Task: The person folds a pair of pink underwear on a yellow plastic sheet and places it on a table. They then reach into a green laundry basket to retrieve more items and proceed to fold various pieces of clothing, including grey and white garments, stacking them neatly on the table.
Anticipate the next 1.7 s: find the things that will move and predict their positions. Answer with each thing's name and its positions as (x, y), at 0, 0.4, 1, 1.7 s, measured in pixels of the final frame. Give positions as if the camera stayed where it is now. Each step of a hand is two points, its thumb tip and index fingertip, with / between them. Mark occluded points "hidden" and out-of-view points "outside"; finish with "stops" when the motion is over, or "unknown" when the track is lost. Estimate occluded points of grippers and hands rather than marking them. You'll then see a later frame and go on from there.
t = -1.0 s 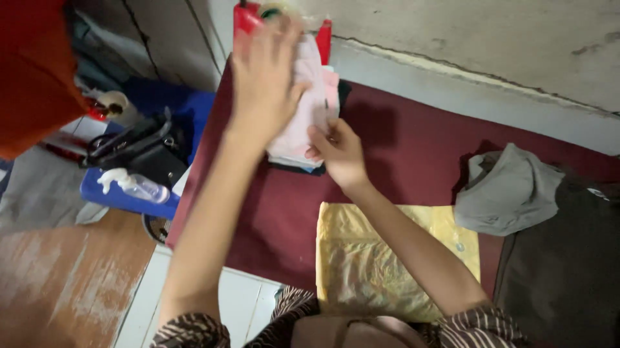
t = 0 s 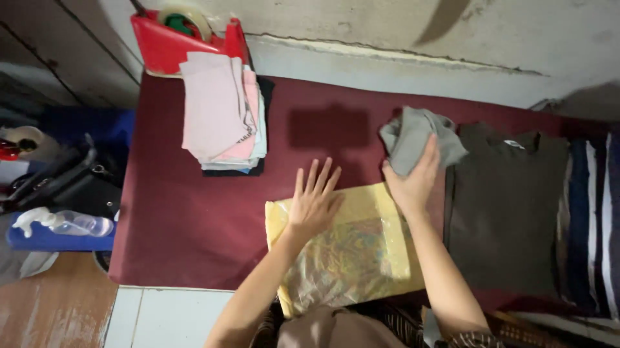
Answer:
light grey garment: (418, 140) (297, 120) (298, 128) (298, 128)
left hand: (343, 198)/(336, 167) (309, 180)/(292, 157) (344, 192)/(338, 167) (356, 201)/(353, 175)
right hand: (385, 162)/(436, 135) (279, 157)/(293, 114) (363, 200)/(380, 176) (365, 200)/(380, 178)

